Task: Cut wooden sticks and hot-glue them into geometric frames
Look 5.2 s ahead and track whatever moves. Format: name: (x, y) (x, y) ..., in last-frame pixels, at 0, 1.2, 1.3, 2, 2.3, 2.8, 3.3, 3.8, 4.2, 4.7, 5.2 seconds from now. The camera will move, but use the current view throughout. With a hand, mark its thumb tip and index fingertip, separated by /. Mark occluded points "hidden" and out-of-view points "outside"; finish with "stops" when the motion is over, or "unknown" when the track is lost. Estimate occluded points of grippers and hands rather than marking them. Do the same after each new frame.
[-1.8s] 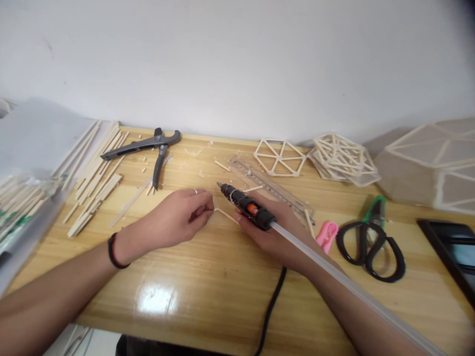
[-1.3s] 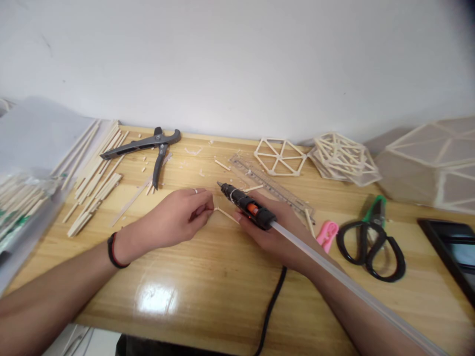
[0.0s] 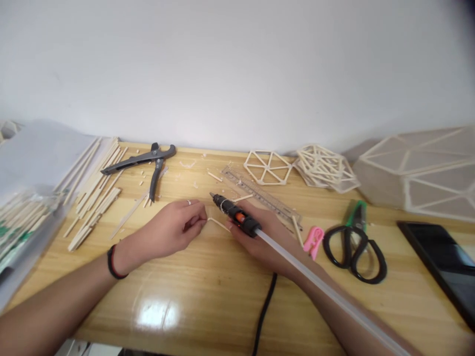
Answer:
black hot glue gun: (237, 216) (245, 207) (244, 208) (244, 208) (243, 207) (245, 206) (246, 206) (250, 206) (257, 202) (249, 208) (244, 220)
V-shaped pair of glued wooden sticks: (212, 219) (211, 219) (211, 220) (209, 223) (206, 219) (206, 229) (197, 218) (203, 221) (196, 221) (198, 226) (200, 221)
left hand: (201, 220)/(201, 227) (207, 219)/(215, 220) (207, 219)/(215, 221) (203, 219)/(206, 228) (203, 214)/(204, 221) (207, 229)/(200, 229) (198, 215)/(194, 219) (200, 219)/(200, 228) (190, 208)/(193, 212) (188, 223)/(189, 228) (191, 220)/(185, 225)
right hand: (231, 223)/(233, 225) (233, 211)/(232, 212) (232, 211)/(230, 211) (233, 212)/(231, 211) (233, 212)/(234, 216) (232, 213)/(232, 214) (232, 213)/(233, 216) (235, 211)/(235, 213) (237, 206)/(240, 209) (233, 212)/(232, 208) (230, 229)/(227, 228)

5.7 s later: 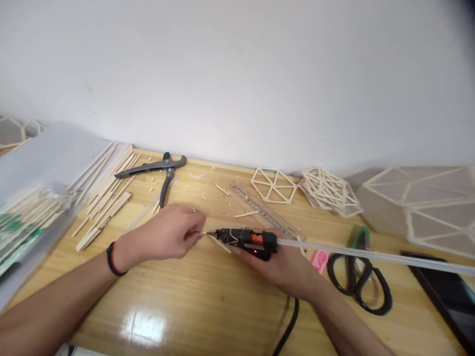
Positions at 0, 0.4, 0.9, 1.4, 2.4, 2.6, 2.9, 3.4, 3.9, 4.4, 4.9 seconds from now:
black hot glue gun: (247, 239) (247, 240) (246, 241) (246, 241) (241, 235) (240, 234) (236, 232) (236, 233) (242, 236) (245, 234) (248, 224)
left hand: (199, 231)/(190, 236) (198, 231)/(192, 237) (199, 232)/(191, 236) (199, 231)/(191, 237) (200, 233)/(193, 239) (203, 234)/(191, 239) (207, 238)/(190, 237) (204, 241)/(190, 239) (206, 239)/(198, 239) (201, 226)/(193, 233) (203, 226)/(208, 228)

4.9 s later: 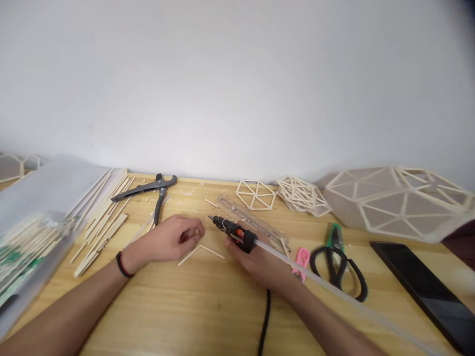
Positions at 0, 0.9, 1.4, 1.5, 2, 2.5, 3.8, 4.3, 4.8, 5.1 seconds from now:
black hot glue gun: (236, 232) (255, 216) (279, 204) (279, 203) (272, 207) (265, 210) (239, 227) (236, 237) (241, 239) (242, 241)
V-shaped pair of glued wooden sticks: (200, 245) (200, 248) (199, 249) (199, 249) (194, 262) (192, 252) (188, 262) (189, 265) stops
short wooden stick: (235, 223) (235, 223) (235, 223) (235, 223) (235, 223) (235, 223) (221, 241) (220, 238) (223, 245) (224, 246)
left hand: (197, 239)/(201, 241) (199, 245)/(202, 242) (222, 225)/(221, 228) (217, 219)/(216, 223) (211, 252)/(214, 255) (214, 235)/(204, 238) (214, 245)/(211, 245) (204, 243)/(207, 245) stops
right hand: (229, 238)/(231, 242) (243, 220)/(241, 227) (262, 205)/(262, 214) (260, 206)/(261, 219) (257, 209)/(256, 223) (251, 213)/(255, 232) (231, 236)/(234, 233) (222, 249)/(227, 236) (228, 249)/(234, 243) (234, 254)/(236, 247)

